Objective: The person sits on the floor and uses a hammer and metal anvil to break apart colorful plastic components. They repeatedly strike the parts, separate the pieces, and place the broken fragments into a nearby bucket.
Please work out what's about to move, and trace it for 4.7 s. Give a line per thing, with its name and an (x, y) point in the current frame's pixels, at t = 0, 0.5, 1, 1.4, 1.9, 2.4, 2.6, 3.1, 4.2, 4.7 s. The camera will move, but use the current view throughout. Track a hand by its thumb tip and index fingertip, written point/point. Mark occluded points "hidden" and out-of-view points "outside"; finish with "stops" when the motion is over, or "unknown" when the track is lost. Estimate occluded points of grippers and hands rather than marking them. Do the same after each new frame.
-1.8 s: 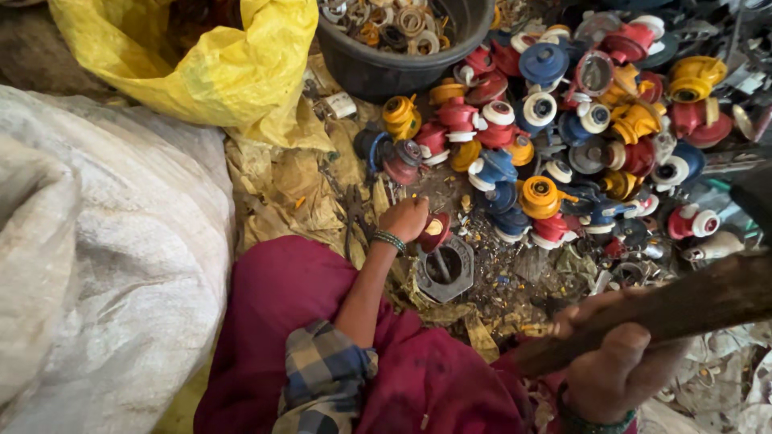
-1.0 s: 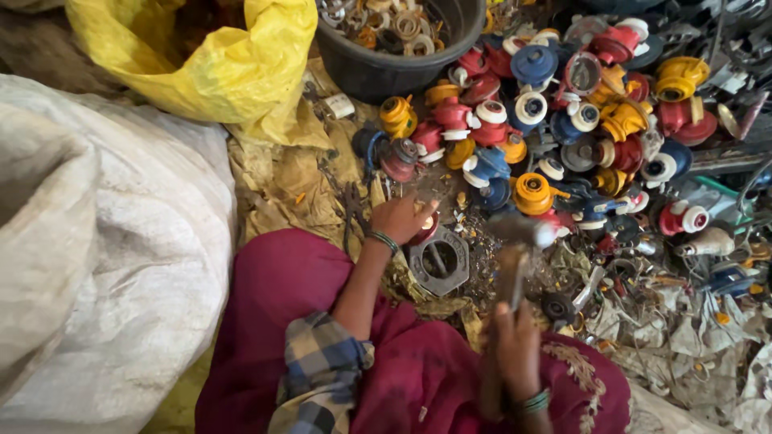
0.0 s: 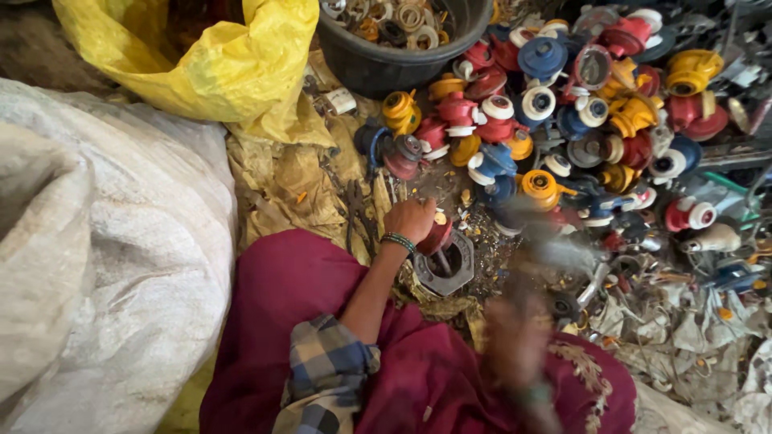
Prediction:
wooden-handled hammer: (526, 283) (708, 310) (668, 281) (469, 283) (497, 313) (480, 328) stops
red regulator body with cream collar: (434, 231) (432, 232) (434, 232) (433, 234) (421, 229) (420, 231) (428, 236) (438, 225) (449, 241) (459, 264)
round red cap: hidden hidden hidden hidden (534, 259) (531, 252) (511, 249) (432, 237) hidden hidden
cream disc with black rim: hidden hidden hidden hidden hidden hidden hidden hidden (455, 241) (469, 268)
left hand: (427, 198)/(417, 214) (428, 200)/(415, 215) (426, 198)/(415, 216) (429, 200)/(415, 217) (421, 196)/(414, 211) (420, 199)/(406, 216) (425, 223)/(422, 221) (442, 214)/(429, 221) (437, 209)/(442, 222) (452, 235)/(461, 245)
right hand: (474, 297)/(485, 290) (613, 319)/(602, 303) (629, 309)/(606, 292) (466, 309)/(473, 311) (497, 318)/(486, 329) (509, 272)/(527, 267) (503, 254)/(522, 248) (456, 216)/(456, 213) (498, 285)/(500, 275) (490, 290)/(509, 269)

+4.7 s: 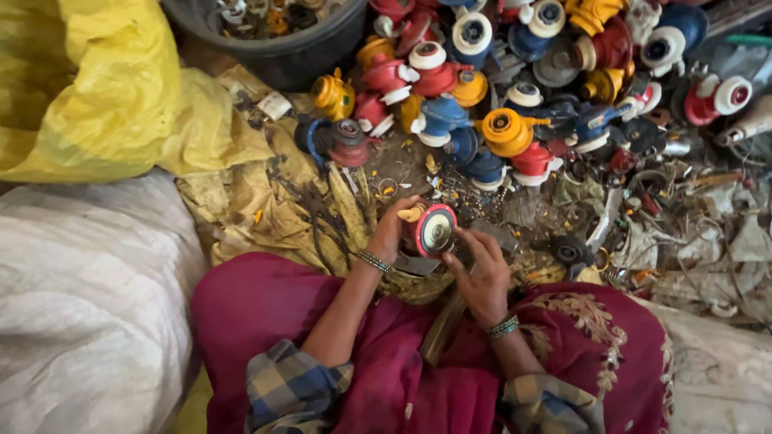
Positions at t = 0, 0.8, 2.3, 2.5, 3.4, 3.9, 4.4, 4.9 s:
red regulator body with cream collar: (426, 229) (432, 247) (430, 240) (390, 171) (377, 162) (420, 192) (445, 218) (471, 217)
cream disc with black rim: (437, 230) (443, 254) (471, 254) (427, 295) hidden hidden hidden hidden
left hand: (411, 200)/(424, 208) (428, 215)/(435, 230) (425, 205)/(432, 214) (357, 159)/(371, 159) (347, 161)/(361, 157) (389, 178)/(402, 176) (430, 199)/(444, 204) (443, 206)/(451, 195)
right hand: (446, 255)/(460, 229) (454, 245)/(457, 229) (493, 245)/(494, 239) (430, 281)/(428, 269) (484, 127)/(469, 97) (468, 238)/(472, 218) (440, 244)/(467, 191) (504, 220)/(471, 206)

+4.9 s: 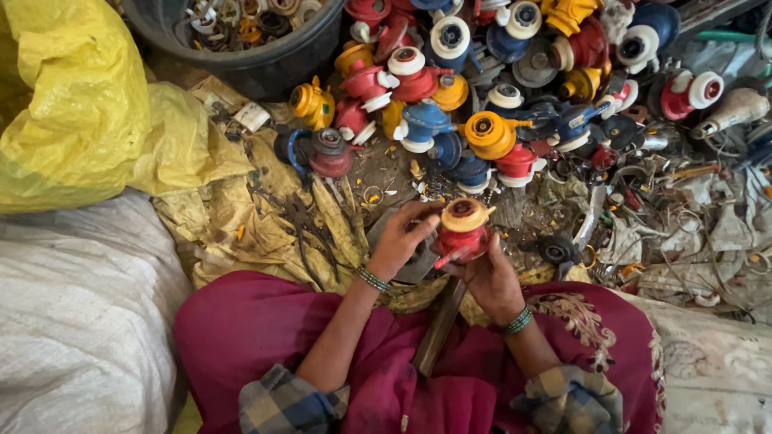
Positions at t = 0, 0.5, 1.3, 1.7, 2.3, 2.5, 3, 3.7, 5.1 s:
wooden-handled hammer: (448, 307) (448, 307) (448, 307) (448, 307) (448, 307) (448, 307) (448, 307) (471, 280) (454, 253)
red regulator body with cream collar: (462, 231) (460, 224) (463, 243) (472, 243) (470, 262) (465, 263) (413, 260) (381, 219) (357, 209)
left hand: (433, 221)/(441, 209) (423, 215)/(450, 223) (436, 250)/(449, 239) (305, 217)/(296, 219) (314, 219)/(297, 218) (320, 212)/(306, 207) (401, 247)/(400, 237) (376, 222)/(369, 219) (364, 212)/(363, 212)
right hand: (496, 234)/(462, 220) (467, 249)/(465, 223) (467, 242)/(467, 215) (485, 246)/(476, 221) (481, 277)/(480, 239) (473, 273)/(477, 235) (441, 278)/(454, 240) (470, 266)/(464, 272) (438, 281)/(454, 269)

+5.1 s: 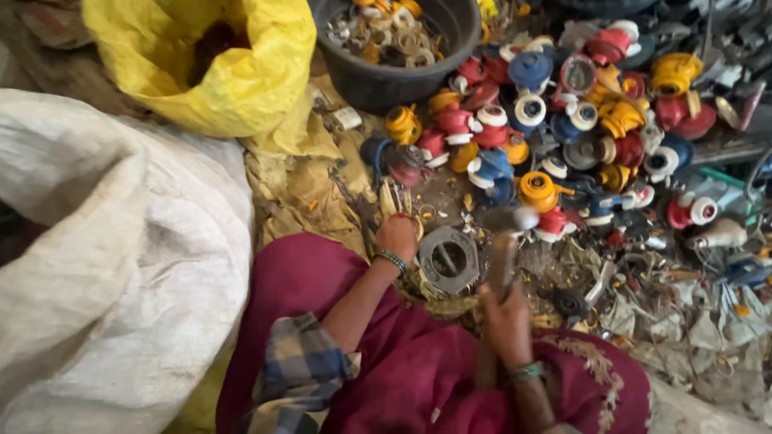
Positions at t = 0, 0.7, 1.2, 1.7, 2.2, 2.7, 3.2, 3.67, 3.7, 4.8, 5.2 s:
wooden-handled hammer: (501, 271) (546, 257) (567, 250) (480, 260) (499, 261) (608, 257) (586, 249) (496, 287) (505, 281) (569, 258) (534, 276)
red regulator body with cream collar: (407, 227) (435, 234) (438, 232) (442, 231) (444, 225) (448, 224) (444, 227) (439, 254) (441, 250) (446, 223) (447, 223)
left hand: (412, 231)/(410, 231) (431, 242)/(419, 241) (436, 234)/(428, 233) (436, 231)/(423, 234) (441, 233)/(430, 236) (445, 230)/(434, 231) (444, 232)/(440, 233) (447, 238)/(433, 243) (448, 236)/(434, 242) (435, 242)/(437, 233) (443, 237)/(437, 236)
right hand: (481, 293)/(493, 289) (508, 285)/(528, 275) (534, 282)/(544, 276) (464, 268)/(480, 264) (477, 278)/(490, 271) (551, 280)/(557, 276) (550, 278)/(562, 272) (485, 299)/(494, 299) (489, 299)/(497, 300) (541, 283)/(555, 277) (512, 297)/(523, 291)

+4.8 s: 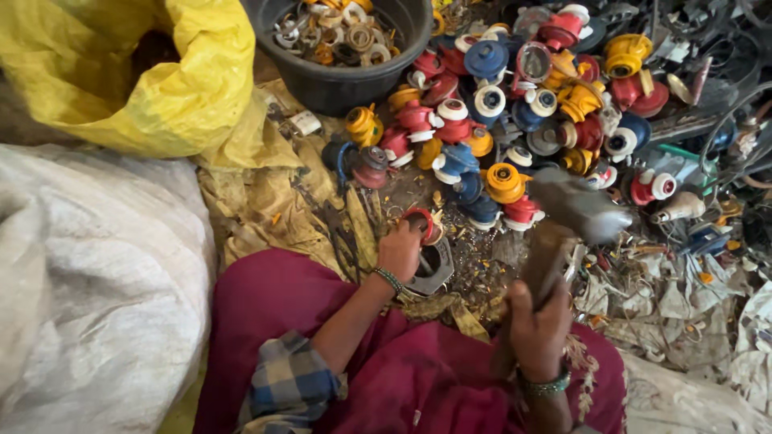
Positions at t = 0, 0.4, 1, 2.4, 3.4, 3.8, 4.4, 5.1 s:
wooden-handled hammer: (546, 259) (513, 277) (565, 272) (468, 309) (478, 291) (482, 293) (482, 307) (480, 319)
red regulator body with cream collar: (423, 225) (425, 226) (424, 227) (433, 253) (431, 248) (432, 252) (438, 256) (439, 251)
left hand: (414, 245)/(416, 236) (422, 239)/(416, 239) (421, 245)/(419, 242) (434, 253)/(428, 251) (434, 261)/(428, 258) (430, 264)/(426, 266) (443, 283)/(429, 222) (436, 273)/(444, 255)
right hand: (521, 286)/(534, 277) (494, 299)/(504, 291) (533, 300)/(537, 294) (460, 305)/(463, 314) (468, 309)/(483, 299) (473, 307)/(489, 299) (477, 313)/(477, 314) (473, 313)/(471, 326)

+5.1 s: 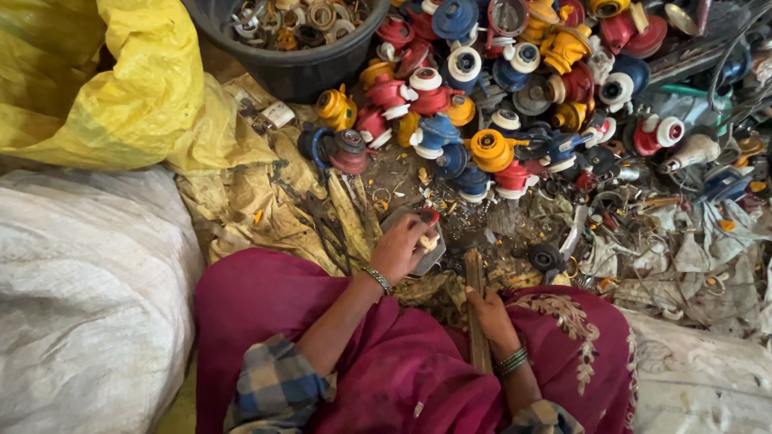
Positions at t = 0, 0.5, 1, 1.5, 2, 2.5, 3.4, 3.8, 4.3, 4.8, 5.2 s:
wooden-handled hammer: (475, 293) (476, 292) (474, 292) (475, 291) (473, 290) (457, 271) (530, 253) (460, 269) (532, 264) (606, 258) (495, 263)
left hand: (423, 252)/(430, 233) (434, 232)/(410, 218) (410, 224)/(414, 218) (414, 218)/(413, 208) (420, 234)/(405, 249) (423, 241)/(414, 245) (420, 241)/(410, 245) (422, 235)/(409, 241) (423, 239)/(412, 243) (420, 236)/(411, 239) (424, 236)/(409, 236)
right hand: (467, 288)/(467, 301) (467, 289)/(466, 297) (463, 289)/(464, 296) (463, 287)/(463, 297) (461, 289)/(461, 296) (451, 291)/(468, 281) (512, 283)/(513, 282) (469, 291)/(480, 280) (500, 293)/(499, 304) (567, 301)/(565, 292) (493, 287)/(494, 285)

